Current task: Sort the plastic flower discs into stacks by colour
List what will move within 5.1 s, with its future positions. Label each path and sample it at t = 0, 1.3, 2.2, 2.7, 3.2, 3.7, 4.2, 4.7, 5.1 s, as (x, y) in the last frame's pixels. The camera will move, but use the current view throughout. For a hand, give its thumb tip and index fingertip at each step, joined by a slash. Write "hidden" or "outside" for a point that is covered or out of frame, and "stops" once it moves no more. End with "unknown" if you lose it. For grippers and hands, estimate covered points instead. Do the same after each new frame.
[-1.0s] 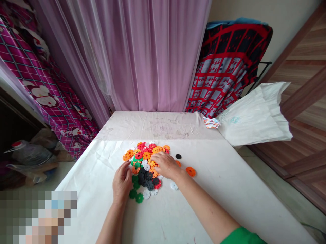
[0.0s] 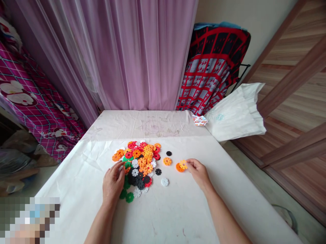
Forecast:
orange flower disc: (180, 168) (181, 167) (168, 160) (188, 153) (196, 145) stops
light orange flower disc: (183, 165) (181, 166) (168, 159) (188, 152) (196, 143) stops
light orange flower disc: (168, 161) (168, 161) (168, 161) (188, 154) (196, 145) hidden hidden hidden hidden
left hand: (124, 167)/(126, 164) (124, 167)/(126, 165) (124, 167)/(126, 164) (124, 168)/(126, 164) (124, 167)/(125, 164) (124, 168)/(127, 164) (119, 175)/(124, 170) (116, 201)/(122, 193) (117, 191)/(121, 183)
right hand: (187, 162)/(186, 162) (180, 169)/(178, 159) (167, 164)/(167, 153) (186, 155)/(189, 146) (192, 146)/(197, 139) (201, 158)/(199, 154) (196, 176)/(191, 173) (195, 193)/(188, 188) (195, 175)/(192, 171)

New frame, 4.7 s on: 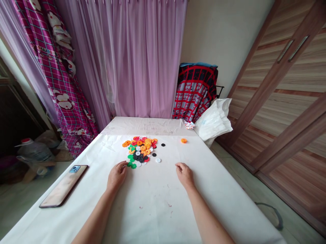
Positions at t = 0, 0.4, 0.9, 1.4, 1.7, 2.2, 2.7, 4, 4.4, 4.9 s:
orange flower disc: (184, 141) (184, 141) (185, 141) (186, 142) (188, 140) (184, 142) (177, 150) (177, 149) (178, 150) (187, 142)
light orange flower disc: (184, 140) (184, 140) (185, 140) (186, 141) (188, 139) (184, 142) (177, 149) (176, 147) (177, 147) (185, 140)
red flower disc: hidden hidden hidden hidden (183, 140) (183, 140) (184, 140) (160, 156) stops
left hand: (125, 166)/(129, 164) (126, 162)/(128, 160) stops
right hand: (179, 167)/(175, 166) (181, 158)/(179, 157) (184, 142)/(187, 136) (184, 142)/(186, 139) (185, 140)/(188, 138) (182, 144)/(184, 140) (183, 143)/(184, 142) (177, 146)/(178, 143) (176, 149)/(176, 145) (184, 141)/(188, 138)

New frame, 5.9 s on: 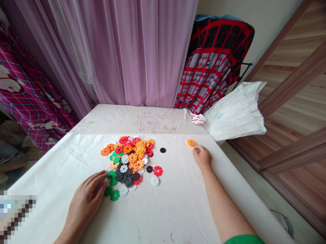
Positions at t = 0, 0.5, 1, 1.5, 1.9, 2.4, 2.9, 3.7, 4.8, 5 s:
red flower disc: (149, 153) (149, 153) (149, 153) (150, 153) (164, 165) (161, 167) (160, 167) (160, 168) hidden hidden
red flower disc: (138, 180) (138, 180) (138, 180) (138, 180) (138, 180) (138, 180) (138, 180) (134, 180) (161, 167) (161, 167)
left hand: (106, 183)/(108, 175) (107, 182)/(110, 175) (106, 182)/(111, 175) (106, 182)/(111, 175) (107, 182)/(112, 176) (107, 182)/(111, 176) (107, 182)/(111, 175) (120, 189)/(126, 182) stops
right hand: (195, 151)/(193, 150) (162, 174)/(157, 170) (161, 163)/(158, 161) (149, 156)/(149, 151) (164, 169)/(165, 161) (162, 170)/(161, 162) (147, 177)/(144, 174) (134, 184)/(133, 178) (162, 169)/(162, 157) (162, 168)/(162, 158)

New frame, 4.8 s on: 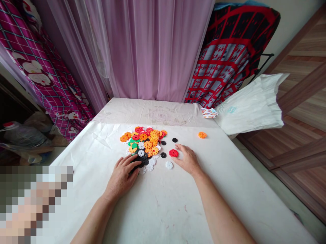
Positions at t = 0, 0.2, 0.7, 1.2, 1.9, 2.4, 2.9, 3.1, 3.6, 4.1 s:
orange flower disc: hidden hidden (155, 151) (155, 151) (184, 149) stops
orange flower disc: hidden hidden hidden (150, 154) (150, 154) (150, 154) (152, 152) (182, 143) (183, 147) (183, 148)
right hand: (174, 156)/(174, 146) (174, 155)/(174, 146) (171, 154)/(171, 145) (154, 154)/(152, 147) (184, 150)/(185, 143) (152, 156)/(149, 154) (151, 155)/(151, 148) (181, 146)/(181, 143) (184, 150)/(183, 148) (177, 145)/(175, 144)

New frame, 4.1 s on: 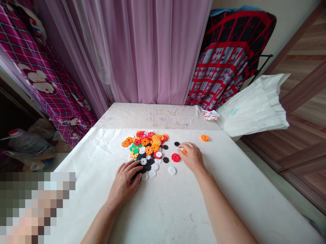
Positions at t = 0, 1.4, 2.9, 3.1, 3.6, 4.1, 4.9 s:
orange flower disc: (149, 150) (149, 150) (149, 152) (155, 149) (189, 149) (186, 151) (186, 152)
left hand: (139, 173)/(143, 168) (140, 174)/(143, 168) (140, 173)/(144, 168) (140, 173)/(144, 167) (139, 174)/(143, 167) (140, 173)/(143, 167) (150, 166)/(144, 153)
right hand: (179, 149)/(178, 148) (187, 152)/(187, 144) (148, 155)/(147, 149) (155, 153)/(153, 146) (188, 152)/(189, 146) (186, 152)/(187, 145) (190, 172)/(186, 170)

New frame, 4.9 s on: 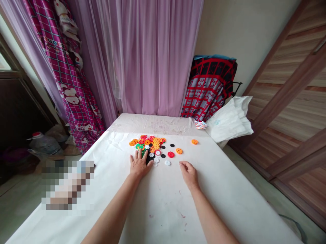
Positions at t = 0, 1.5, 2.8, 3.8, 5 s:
white flower disc: (158, 153) (158, 153) (159, 153) (171, 156) (170, 165)
left hand: (152, 159)/(147, 150) (137, 159)/(136, 152) (134, 155)/(133, 150) stops
right hand: (182, 163)/(179, 164) (169, 167)/(166, 160) (159, 155)/(159, 154) (171, 157)/(170, 154) (169, 167)/(166, 162)

